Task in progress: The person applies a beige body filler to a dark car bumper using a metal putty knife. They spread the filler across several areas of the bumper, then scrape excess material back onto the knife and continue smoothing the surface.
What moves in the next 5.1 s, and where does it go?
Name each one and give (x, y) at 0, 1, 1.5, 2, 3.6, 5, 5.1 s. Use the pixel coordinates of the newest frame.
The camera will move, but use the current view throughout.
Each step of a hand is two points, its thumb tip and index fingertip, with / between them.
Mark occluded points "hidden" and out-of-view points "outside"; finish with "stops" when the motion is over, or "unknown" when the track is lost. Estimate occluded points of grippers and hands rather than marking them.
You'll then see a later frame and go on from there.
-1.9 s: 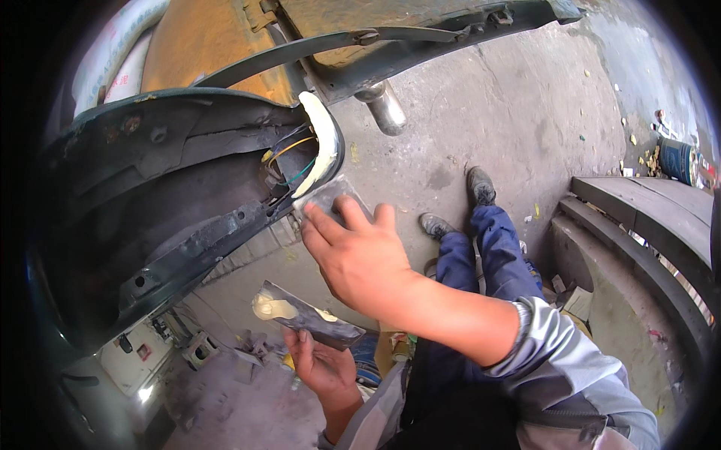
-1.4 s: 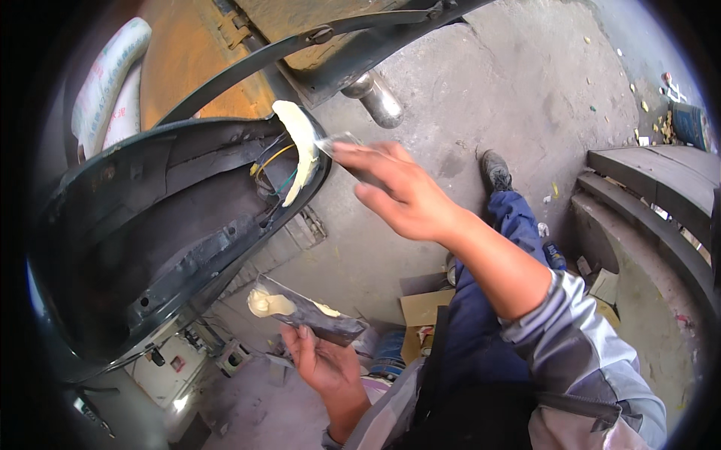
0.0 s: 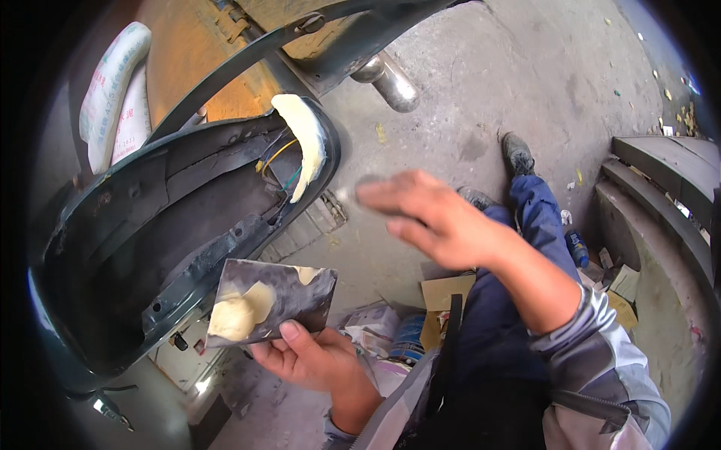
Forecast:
metal putty scraper blade: (381, 198) (329, 142) (332, 138) (336, 185) (347, 220) (329, 184) (330, 191)
wide metal putty plate: (274, 303) (298, 309) (297, 308) (291, 312) (285, 304) (264, 307) (264, 306)
left hand: (285, 327)/(246, 312) (305, 333)/(269, 311) (301, 332)/(264, 309) (295, 334)/(263, 311) (284, 327)/(256, 299) (269, 330)/(238, 304) (269, 329)/(237, 303)
right hand: (397, 227)/(365, 199) (351, 164)/(321, 134) (351, 163)/(322, 128) (337, 216)/(325, 175) (351, 260)/(335, 217) (324, 223)/(315, 192) (327, 227)/(319, 196)

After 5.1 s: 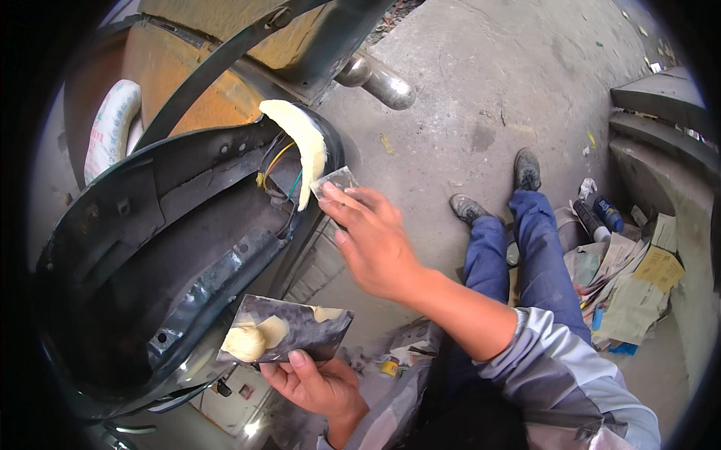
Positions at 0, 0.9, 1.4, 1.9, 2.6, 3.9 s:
metal putty scraper blade: (339, 193) (386, 251) (305, 108) (344, 169) (352, 142) (397, 286)
wide metal putty plate: (286, 331) (294, 296) (303, 304) (297, 301) stops
left hand: (295, 355)/(257, 332) (285, 323)/(258, 294) (301, 331)/(267, 302) (292, 327)/(262, 299) (292, 326)/(262, 296) (289, 323)/(263, 290)
right hand: (344, 235)/(327, 201) (413, 284)/(377, 259) (325, 115)/(295, 104) (357, 201)/(334, 158) (371, 170)/(341, 134) (409, 315)/(373, 286)

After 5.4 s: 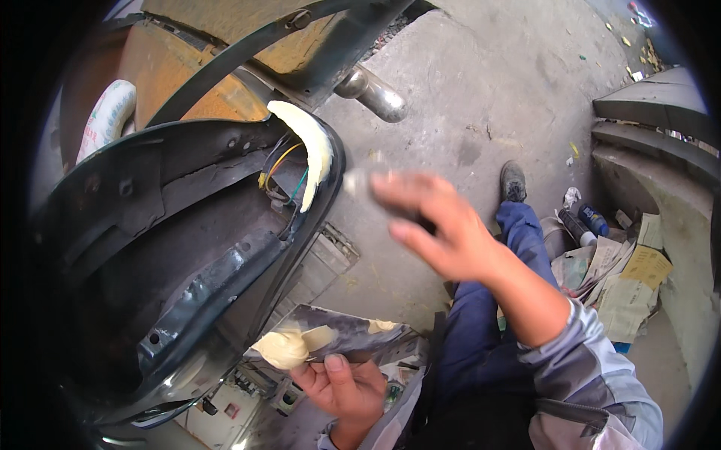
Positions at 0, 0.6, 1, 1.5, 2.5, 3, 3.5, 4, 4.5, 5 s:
metal putty scraper blade: (389, 202) (348, 219) (366, 202) (339, 208) (480, 178) (382, 98) (326, 92) (328, 83) (364, 127) (472, 90)
wide metal putty plate: (331, 339) (315, 343) (300, 336) (292, 331) (331, 260) (350, 291) (342, 296) (336, 285) (324, 263) (370, 174)
left hand: (332, 359)/(289, 325) (312, 365)/(276, 333) (296, 362)/(261, 330) (291, 356)/(258, 326) (340, 297)/(290, 265) (366, 325)/(315, 297) (354, 327)/(318, 299) (343, 317)/(311, 288) (330, 298)/(297, 262) (382, 204)/(332, 184)
right hand: (398, 232)/(382, 194) (356, 257)/(344, 221) (381, 235)/(366, 195) (346, 250)/(330, 216) (493, 200)/(472, 170) (401, 149)/(367, 123) (335, 136)/(308, 126) (354, 113)/(322, 89) (375, 148)/(347, 132) (501, 111)/(471, 88)

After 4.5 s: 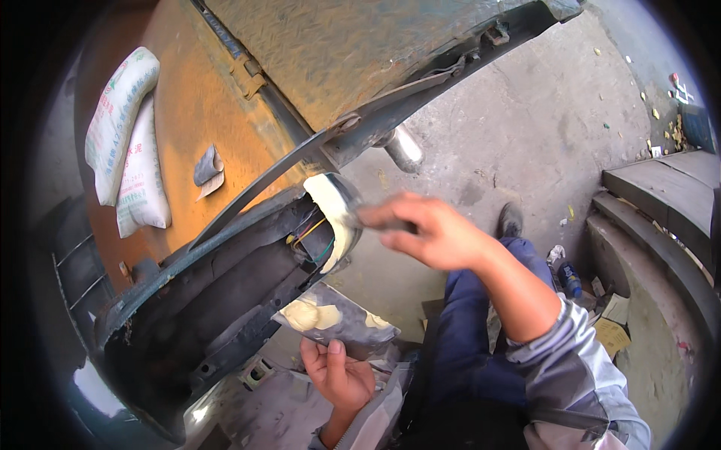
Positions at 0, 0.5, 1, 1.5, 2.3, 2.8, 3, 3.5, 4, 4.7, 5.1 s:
metal putty scraper blade: (383, 219) (479, 209) (503, 204) (498, 400) outside hidden hidden hidden (671, 200) outside outside
wide metal putty plate: (336, 319) (381, 279) (389, 308) (429, 386) hidden hidden hidden outside outside outside outside
left hand: (337, 346)/(315, 314) (386, 309)/(354, 280) (391, 339)/(354, 307) (416, 401)/(414, 365) unknown
right hand: (388, 240)/(369, 221) (495, 235)/(479, 208) (523, 223)/(502, 186) (495, 390)/(460, 327) unknown

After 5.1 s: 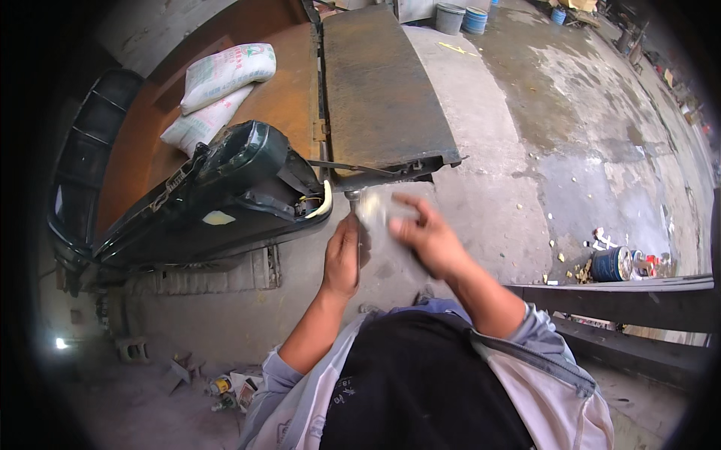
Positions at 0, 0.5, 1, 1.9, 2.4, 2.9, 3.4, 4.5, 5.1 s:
metal putty scraper blade: (389, 231) (413, 197) (377, 275) (399, 255) (414, 228) (380, 263) (376, 274) (353, 299) (353, 304)
wide metal putty plate: (359, 234) (364, 234) (344, 212) (360, 238) (344, 238) (315, 206) (317, 208) (310, 222) (320, 235)
left hand: (349, 224)/(367, 213) (353, 237)/(330, 204) (308, 243)/(346, 207) (355, 257)/(369, 230) (334, 237)/(346, 218) (319, 231)/(309, 188) (317, 236)/(315, 192) (316, 292)/(307, 206) (325, 293)/(321, 216)
right hand: (390, 224)/(395, 201) (415, 180)/(419, 158) (379, 262)/(379, 217) (415, 240)/(407, 221) (423, 222)/(423, 189) (381, 244)/(373, 217) (381, 255)/(372, 230) (352, 272)/(334, 245) (355, 282)/(335, 255)

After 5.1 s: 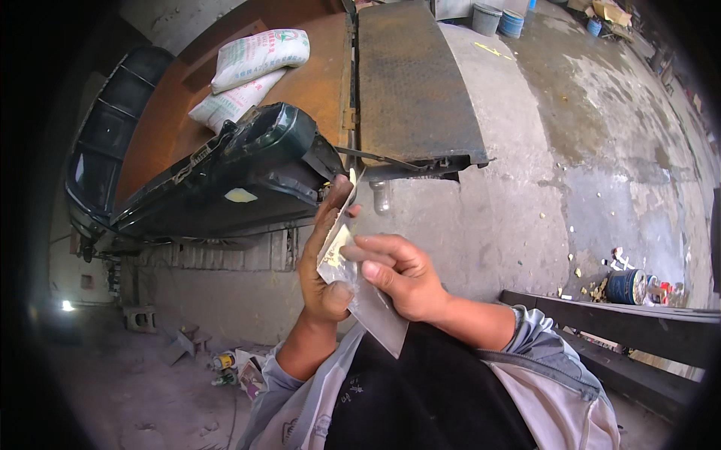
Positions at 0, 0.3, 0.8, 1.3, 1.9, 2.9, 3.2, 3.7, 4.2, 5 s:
metal putty scraper blade: (364, 292) (368, 267) (361, 288) (369, 253) (314, 259) (211, 305) (208, 291) (193, 279) (180, 301) (157, 302)
wide metal putty plate: (338, 219) (345, 216) (328, 213) (344, 246) (293, 283) (218, 314) (196, 313) (191, 317) (164, 339) (157, 340)
left hand: (337, 278)/(342, 202) (348, 270)/(345, 217) (298, 277)/(325, 208) (336, 263)/(342, 232) (280, 285)/(298, 261) (220, 315)/(216, 312) (197, 314)/(194, 314) (188, 320)/(188, 316) (164, 341)/(161, 339) (154, 343)/(153, 332)
right hand: (369, 271)/(352, 242) (380, 250)/(364, 230) (365, 262)/(354, 235) (377, 215)/(371, 191) (322, 237)/(305, 224) (221, 302)/(201, 306) (216, 291)/(202, 295) (186, 281)/(185, 277) (174, 299)/(171, 291) (154, 296)/(147, 291)

